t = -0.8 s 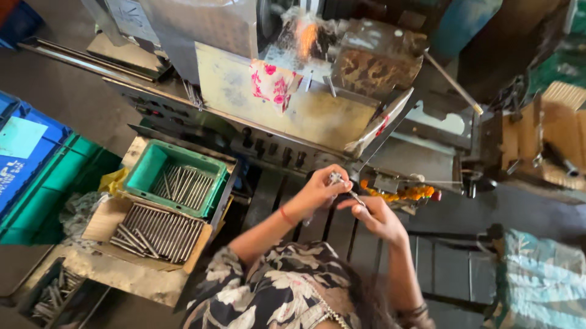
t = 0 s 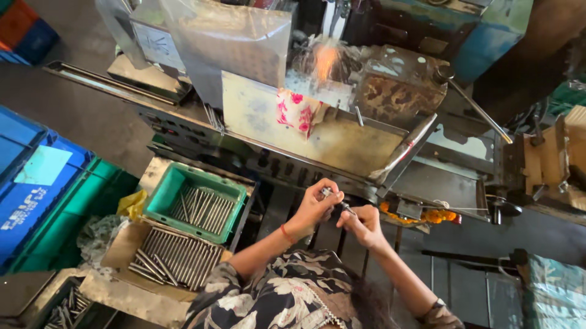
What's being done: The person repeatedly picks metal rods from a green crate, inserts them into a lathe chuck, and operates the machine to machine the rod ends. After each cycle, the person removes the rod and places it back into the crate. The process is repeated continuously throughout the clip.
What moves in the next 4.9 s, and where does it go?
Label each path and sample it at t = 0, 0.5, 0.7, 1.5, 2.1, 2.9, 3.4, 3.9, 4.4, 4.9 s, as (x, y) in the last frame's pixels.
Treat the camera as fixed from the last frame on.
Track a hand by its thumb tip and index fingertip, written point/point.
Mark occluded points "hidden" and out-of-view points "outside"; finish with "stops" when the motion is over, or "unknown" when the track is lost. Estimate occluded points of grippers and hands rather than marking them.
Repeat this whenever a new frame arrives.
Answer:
steel rod: (342, 205) (237, 216) (223, 209) (329, 85) (331, 71) (330, 72) (331, 68) (337, 65) (337, 47) (330, 48)
steel rod: hidden hidden hidden hidden hidden hidden (329, 45) (336, 56) (334, 54) (327, 52)
small metal driving clamp: (325, 193) (226, 203) (208, 196) hidden hidden hidden hidden hidden (321, 38) (313, 40)
black handwheel with steel handle: (358, 200) (345, 202) stops
left hand: (340, 194)/(334, 194) (224, 186)/(223, 201) (204, 183)/(206, 197) (333, 51)/(327, 58) (333, 35)/(327, 41) (329, 38)/(323, 42) (330, 39)/(324, 35) (338, 32)/(335, 35) (339, 33)/(328, 33) (331, 32)/(318, 33)
right hand: (346, 213)/(341, 225) (321, 209)/(326, 220) (323, 200)/(328, 209) (510, 116)/(512, 124) (507, 124)/(500, 142) (513, 127)/(505, 141) (513, 127)/(500, 149) (517, 126)/(508, 142) (522, 122)/(508, 140) (522, 121)/(509, 137)

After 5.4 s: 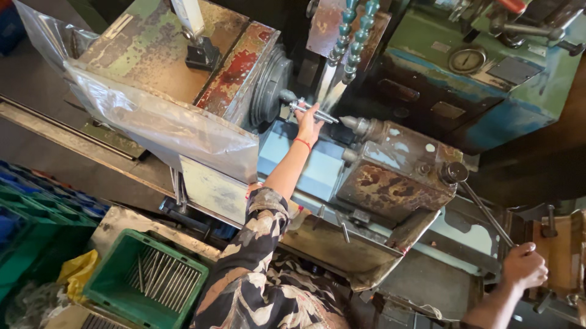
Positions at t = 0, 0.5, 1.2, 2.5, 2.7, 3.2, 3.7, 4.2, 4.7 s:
steel rod: (315, 115) (315, 114) (308, 155) (195, 266) (204, 272) (200, 291) (202, 293) (156, 279) (169, 277)
small metal driving clamp: (294, 107) (294, 107) (300, 123) (170, 264) (178, 273) (178, 291) (171, 292) (155, 273) (175, 275)
flat metal snap gauge: hidden hidden hidden (312, 233) (216, 282) (210, 300) (221, 296) (365, 213) hidden
left hand: (320, 97)/(304, 91) (318, 95)/(304, 91) (313, 128)/(312, 138) (161, 246)/(162, 252) (167, 255)/(169, 265) (167, 269)/(165, 284) (161, 273)/(159, 285) (168, 270)/(163, 274) (182, 262)/(181, 280)
right hand: (536, 238)/(516, 253) (517, 246)/(510, 259) (406, 310)/(398, 301) (312, 234)/(312, 233) (216, 283)/(221, 280) (206, 301)/(213, 301) (221, 295)/(228, 295) (358, 208)/(369, 210) (202, 272)/(200, 279)

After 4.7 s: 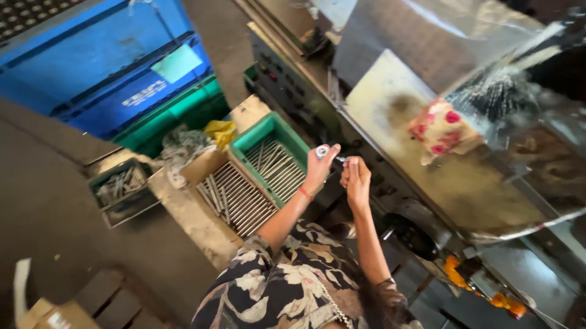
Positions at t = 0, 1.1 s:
steel rod: (321, 154) (311, 161)
small metal driving clamp: (329, 154) (322, 139)
left hand: (338, 146)/(330, 160) (318, 156)/(313, 158)
right hand: (356, 159)/(346, 166) (337, 146)/(337, 144)

